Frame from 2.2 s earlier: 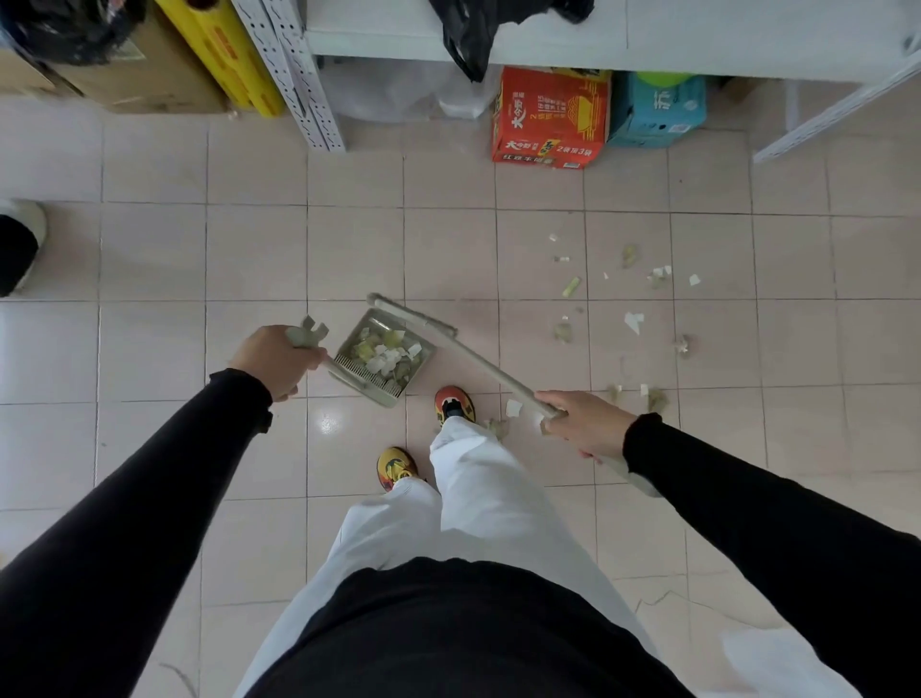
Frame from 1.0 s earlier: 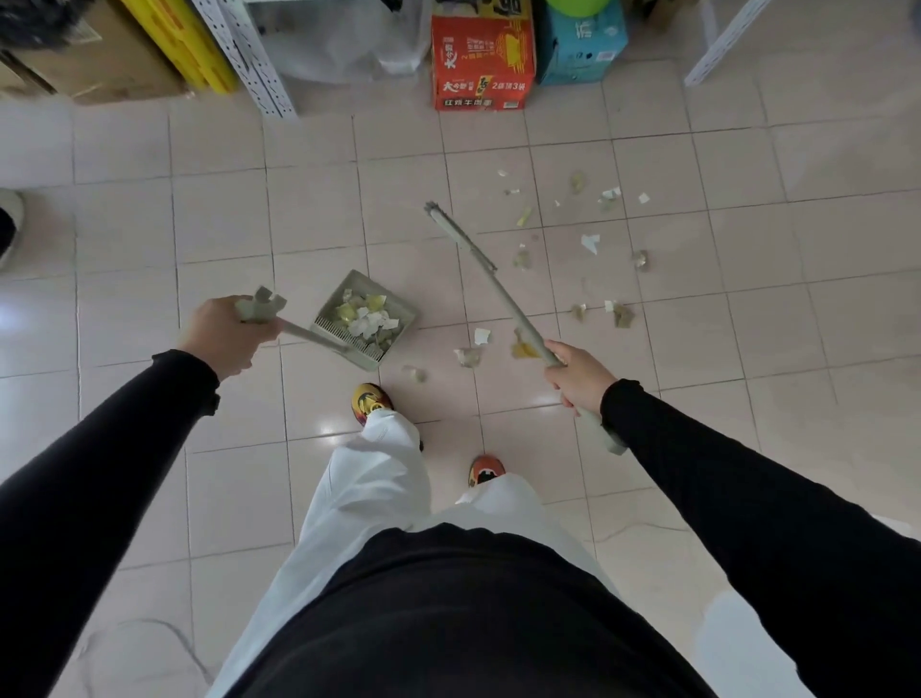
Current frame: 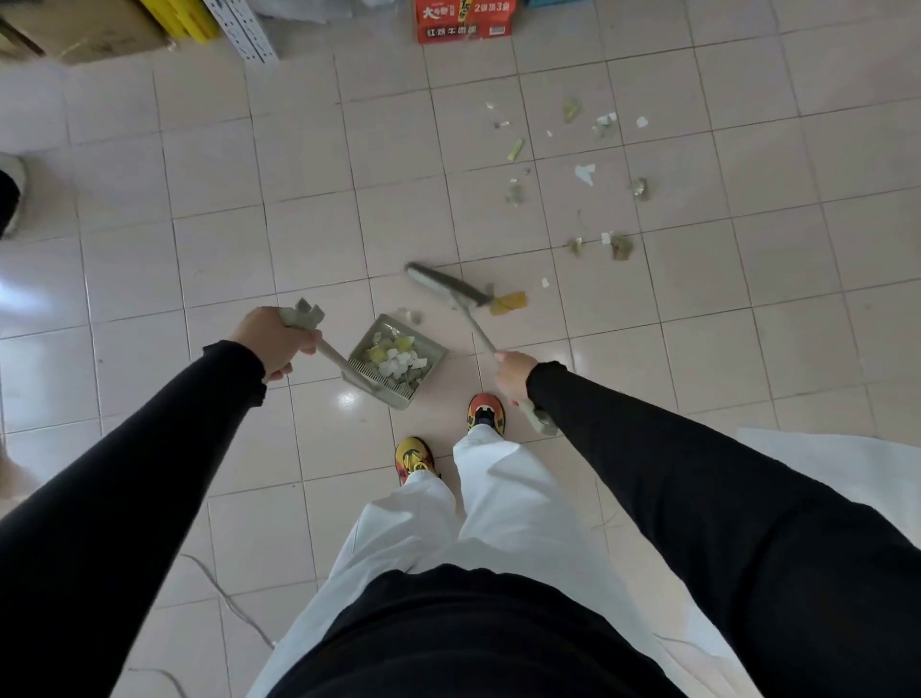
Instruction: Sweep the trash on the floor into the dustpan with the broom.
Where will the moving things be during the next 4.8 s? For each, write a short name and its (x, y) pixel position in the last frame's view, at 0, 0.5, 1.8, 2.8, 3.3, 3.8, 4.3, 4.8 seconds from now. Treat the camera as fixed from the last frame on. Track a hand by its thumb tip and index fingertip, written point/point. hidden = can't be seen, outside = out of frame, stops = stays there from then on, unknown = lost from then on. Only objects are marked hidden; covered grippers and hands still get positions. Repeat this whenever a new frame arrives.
gray-green broom: (468, 317) (454, 314) (579, 309) (620, 432) (731, 289) (792, 213) (781, 218) (753, 289)
long-handled dustpan: (391, 363) (382, 367) (533, 421) (540, 449) (626, 355) (694, 282) (709, 278) (696, 301)
yellow wrapper: (508, 302) (467, 357) (546, 353) (555, 434) (610, 338) (664, 276) (676, 271) (667, 294)
crumpled brown scrap: (622, 246) (622, 246) (622, 246) (622, 246) (622, 246) (622, 246) (545, 287) hidden
left hand: (311, 343)/(312, 341) (314, 355)/(313, 351) (459, 455)/(455, 451) (485, 464)/(480, 465) (566, 375)/(561, 365) (640, 292)/(636, 286) (662, 287)/(655, 285) (651, 290)/(642, 294)
right hand: (509, 382)/(499, 373) (508, 390)/(494, 366) (654, 369)/(625, 348) (737, 466)/(698, 458) (819, 367)/(787, 335) (838, 272)/(811, 267) (835, 288)/(803, 281) (866, 325)/(821, 321)

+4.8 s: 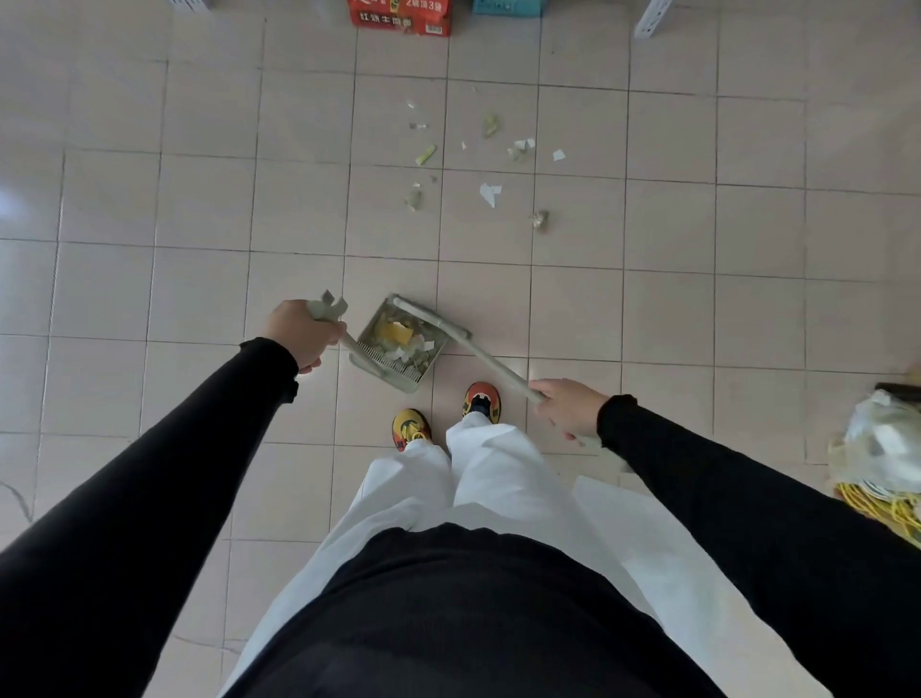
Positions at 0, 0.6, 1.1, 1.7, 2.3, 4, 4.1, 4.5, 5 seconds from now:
gray-green broom: (468, 345) (460, 365) (461, 348) (540, 248) (686, 94) hidden (621, 108) (609, 124) (601, 158)
long-handled dustpan: (396, 345) (396, 349) (396, 348) (437, 283) (570, 182) (537, 138) (536, 141) (531, 146) (524, 160)
yellow wrapper: (399, 332) (391, 339) (382, 346) (421, 286) (540, 193) (506, 157) (505, 160) (502, 167) (498, 180)
left hand: (339, 325)/(335, 327) (335, 338)/(335, 338) (334, 346)/(335, 343) (375, 284)/(379, 277) (527, 175)/(523, 176) (492, 126)/(488, 132) (486, 125)/(481, 132) (478, 128)/(473, 136) (477, 149)/(470, 154)
right hand: (548, 405)/(530, 392) (534, 426)/(519, 412) (529, 417)/(514, 406) (605, 343)/(594, 314) (720, 148)/(706, 148) unknown

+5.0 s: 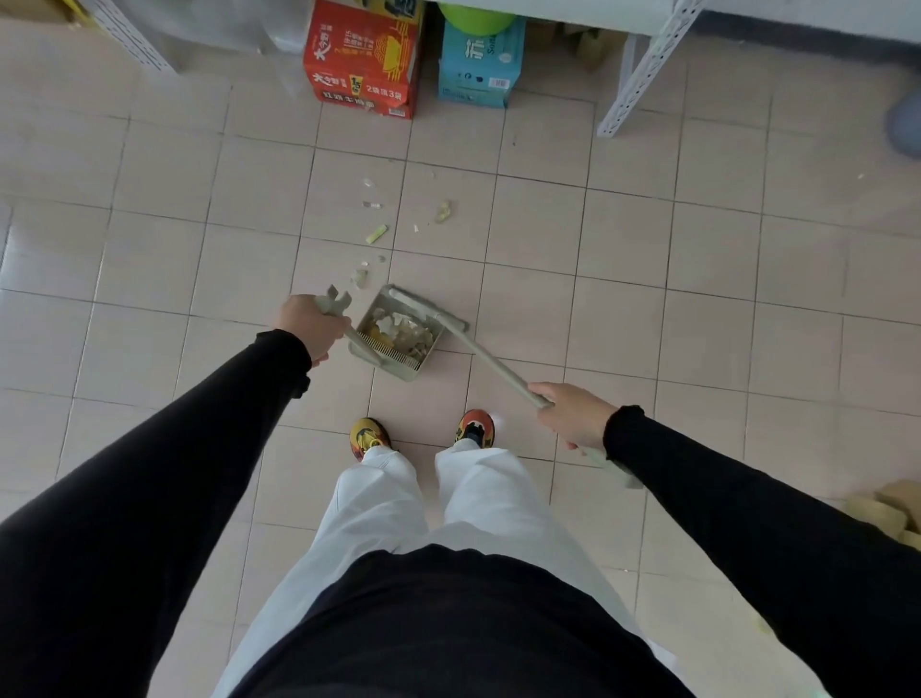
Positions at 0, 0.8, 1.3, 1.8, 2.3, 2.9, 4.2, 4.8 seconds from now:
gray-green broom: (469, 343) (414, 284) (380, 182) (342, 142) (338, 213) (313, 299) (312, 337) (378, 237)
long-handled dustpan: (394, 334) (311, 320) (282, 279) (282, 249) (274, 271) (262, 305) (266, 323) (306, 253)
yellow wrapper: (378, 338) (293, 327) (266, 284) hidden hidden hidden hidden hidden
left hand: (339, 326)/(336, 326) (242, 322)/(245, 327) (210, 280)/(212, 283) (208, 261)/(212, 263) (208, 272)/(213, 274) (200, 298)/(203, 301) (203, 315)/(209, 309) (237, 256)/(241, 252)
right hand: (547, 413)/(533, 406) (477, 354)/(466, 329) (420, 240)/(421, 220) (397, 189)/(397, 183) (427, 279)/(417, 263) (402, 359)/(390, 335) (367, 380)/(367, 375) (450, 309)/(446, 287)

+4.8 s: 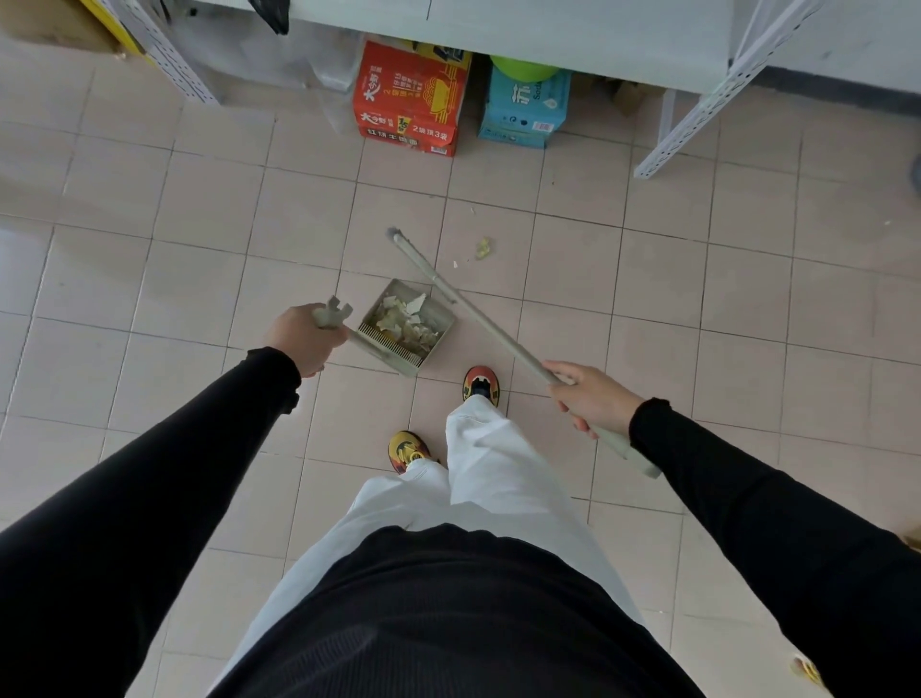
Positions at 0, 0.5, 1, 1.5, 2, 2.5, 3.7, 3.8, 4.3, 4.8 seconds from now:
gray-green broom: (475, 312) (560, 198) (502, 225) (545, 254) (501, 325) (481, 336) (424, 258) (433, 249) (417, 309) (417, 313)
long-handled dustpan: (403, 327) (443, 279) (448, 269) (440, 307) (435, 322) (423, 322) (357, 280) (357, 285) (355, 306) (363, 310)
yellowish crumpled scrap: (484, 248) (484, 248) (479, 267) (473, 288) hidden hidden hidden hidden hidden hidden
left hand: (339, 331)/(341, 326) (388, 271)/(387, 266) (392, 272)/(392, 268) (383, 299)/(383, 296) (386, 306)/(384, 303) (367, 315)/(368, 313) (287, 286)/(289, 290) (288, 289)/(290, 293) (290, 302)/(290, 306) (299, 319)/(301, 319)
right hand: (551, 389)/(539, 361) (586, 245)/(582, 230) (556, 285)/(546, 273) (615, 334)/(601, 313) (577, 386)/(563, 389) (549, 388)/(536, 386) (526, 294)/(508, 291) (525, 299)/(509, 295) (502, 345)/(492, 343) (469, 353)/(461, 350)

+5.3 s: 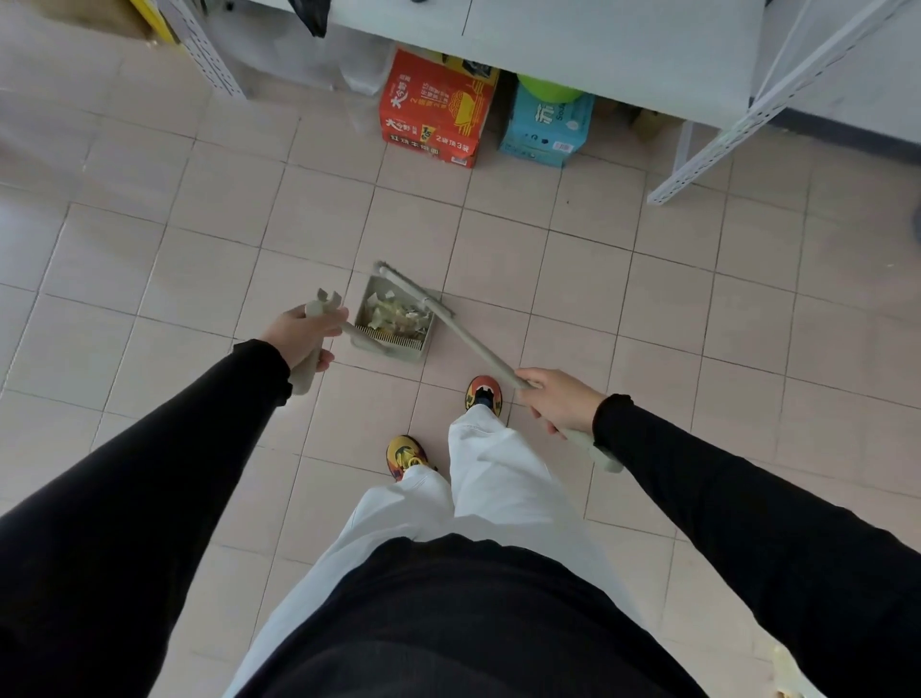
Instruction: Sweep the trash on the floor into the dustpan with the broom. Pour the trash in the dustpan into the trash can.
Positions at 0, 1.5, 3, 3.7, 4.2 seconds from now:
gray-green broom: (455, 327) outside outside outside outside
long-handled dustpan: (391, 318) (826, 374) outside outside outside
left hand: (346, 308)/(342, 318) (783, 348)/(788, 325) outside outside outside
right hand: (522, 390)/(512, 384) outside outside outside outside

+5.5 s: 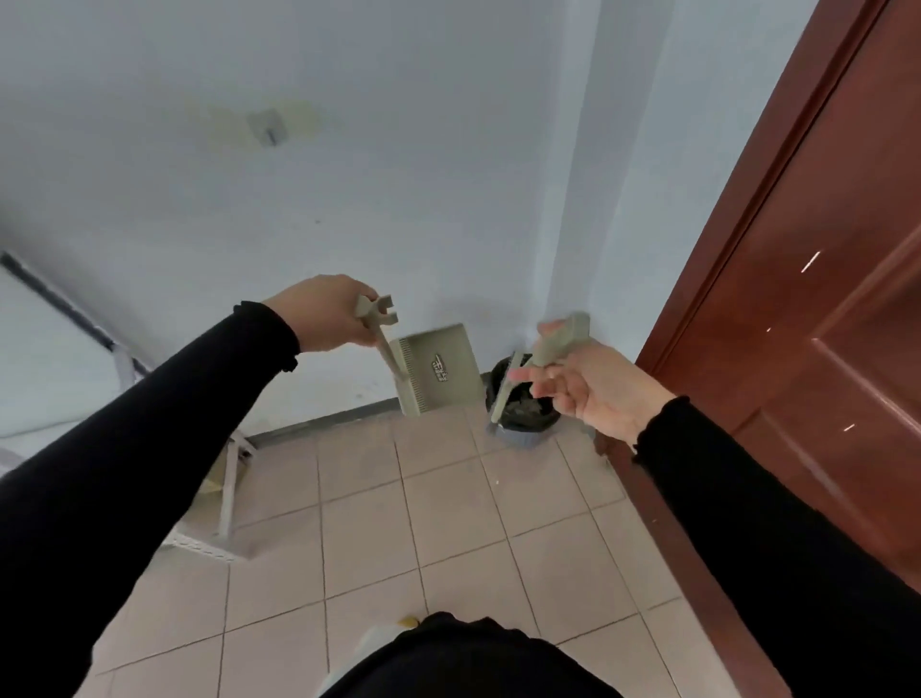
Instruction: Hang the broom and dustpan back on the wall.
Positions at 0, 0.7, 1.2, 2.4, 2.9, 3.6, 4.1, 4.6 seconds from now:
gray-green broom: (530, 367) (313, 272) (264, 228) (275, 140) (252, 149) (275, 166) (277, 177) (280, 182)
long-handled dustpan: (432, 370) (329, 427) (273, 369) (301, 294) (273, 315) (284, 298) stops
left hand: (380, 338)/(370, 333) (295, 280)/(270, 263) (268, 237)/(244, 220) (298, 165)/(286, 159) (287, 183)/(276, 174) (297, 193)/(295, 183) (296, 204)/(297, 188) (294, 210)/(292, 192)
right hand: (540, 338)/(530, 341) (292, 225)/(305, 230) (246, 182)/(255, 186) (252, 103)/(263, 107) (233, 116)/(240, 115) (270, 173)/(258, 145) (269, 184)/(261, 158) (273, 186)/(264, 155)

